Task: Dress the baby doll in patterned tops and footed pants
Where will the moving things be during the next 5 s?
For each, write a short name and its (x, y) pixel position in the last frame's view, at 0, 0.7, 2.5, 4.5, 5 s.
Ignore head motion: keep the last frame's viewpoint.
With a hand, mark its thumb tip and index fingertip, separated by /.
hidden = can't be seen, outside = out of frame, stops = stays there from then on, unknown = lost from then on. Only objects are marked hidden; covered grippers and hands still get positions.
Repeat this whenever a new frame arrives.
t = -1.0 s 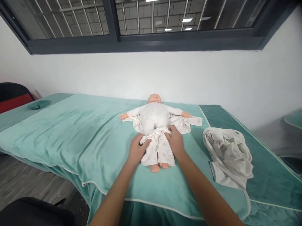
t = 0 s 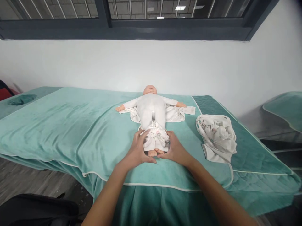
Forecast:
baby doll with white cloth body: (151, 107) (151, 107) hidden (155, 107) (138, 98)
white bear-print baby pants: (156, 138) (159, 145) hidden (127, 128) (127, 128)
left hand: (158, 162)/(149, 130) (154, 153)/(150, 141) unknown
right hand: (157, 155)/(163, 134) (165, 149)/(171, 145) unknown

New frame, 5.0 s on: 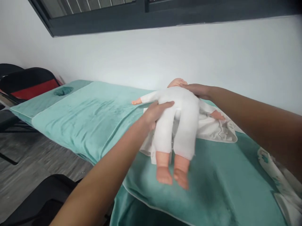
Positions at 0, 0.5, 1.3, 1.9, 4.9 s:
baby doll with white cloth body: (178, 104) (133, 95) stops
white bear-print baby pants: (157, 137) (157, 137) (159, 143) (223, 147) hidden
white bear-print baby top: (213, 129) (213, 129) (195, 122) hidden hidden
left hand: (178, 101)/(177, 102) (127, 94)/(129, 98) (157, 124)/(153, 124) (223, 122)/(230, 121) outside
right hand: (179, 85)/(180, 90) (141, 85)/(144, 88) (183, 108)/(186, 107) outside/(294, 138) outside

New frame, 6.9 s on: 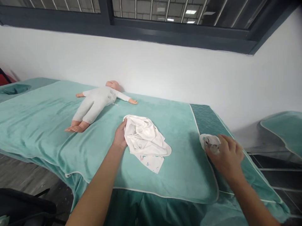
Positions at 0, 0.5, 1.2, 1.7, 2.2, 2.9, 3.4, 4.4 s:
white baby top with teal pattern: (145, 139) (146, 141) (150, 143) (158, 136) (170, 132) (167, 146) (155, 141) (153, 129)
crumpled teal-patterned baby pants: (212, 144) (218, 149) stops
left hand: (129, 120)/(130, 120) (130, 120)/(132, 120) (146, 123)/(145, 120) (148, 100)/(151, 98) (160, 107)/(168, 104) (141, 123)/(136, 121) (135, 123)/(134, 118) (144, 115)/(141, 110)

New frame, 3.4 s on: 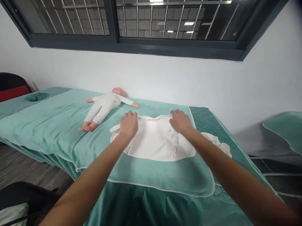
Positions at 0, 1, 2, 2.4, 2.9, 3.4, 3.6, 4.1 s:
white baby top with teal pattern: (155, 138) (154, 129) (154, 125) (154, 124) (155, 124) (156, 125) stops
left hand: (137, 122)/(136, 118) (146, 116)/(143, 112) (150, 119)/(144, 115) (146, 124)/(143, 120) (145, 125)/(144, 122) (144, 124)/(144, 122) (144, 125)/(144, 122) (140, 125)/(143, 122)
right hand: (172, 119)/(170, 116) (158, 118)/(164, 112) (156, 121)/(160, 116) (158, 136)/(161, 129) (171, 134)/(174, 138) (189, 119)/(191, 118) (191, 118)/(193, 114) (145, 115)/(146, 112)

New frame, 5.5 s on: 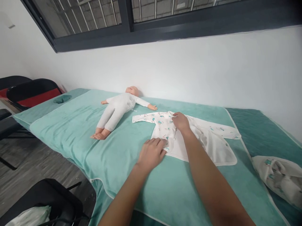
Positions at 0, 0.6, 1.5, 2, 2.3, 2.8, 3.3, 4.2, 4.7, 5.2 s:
left hand: (163, 147)/(166, 144) (139, 136)/(136, 129) (135, 121)/(137, 117) (138, 121)/(142, 117) (153, 135)/(154, 137) (153, 148)/(150, 156) (152, 147)/(150, 154) (151, 145)/(148, 152) stops
right hand: (173, 119)/(173, 116) (162, 116)/(162, 115) (151, 125)/(153, 117) (155, 122)/(155, 117) (154, 122)/(156, 116) (177, 126)/(184, 120) (184, 152)/(188, 140) (206, 130)/(203, 124) (206, 127)/(200, 123) (193, 130)/(195, 122)

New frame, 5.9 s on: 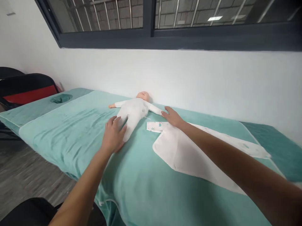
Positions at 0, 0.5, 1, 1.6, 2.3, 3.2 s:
baby doll with white cloth body: (134, 109) (135, 107) (196, 115) (202, 133) (206, 135) (221, 141)
white baby top with teal pattern: (203, 154) (203, 154) (203, 154) (203, 154) (206, 159) (188, 151)
left hand: (126, 126)/(123, 119) (128, 110)/(131, 113) (187, 124)/(183, 122) unknown
right hand: (163, 111)/(165, 107) (142, 97)/(146, 99) unknown

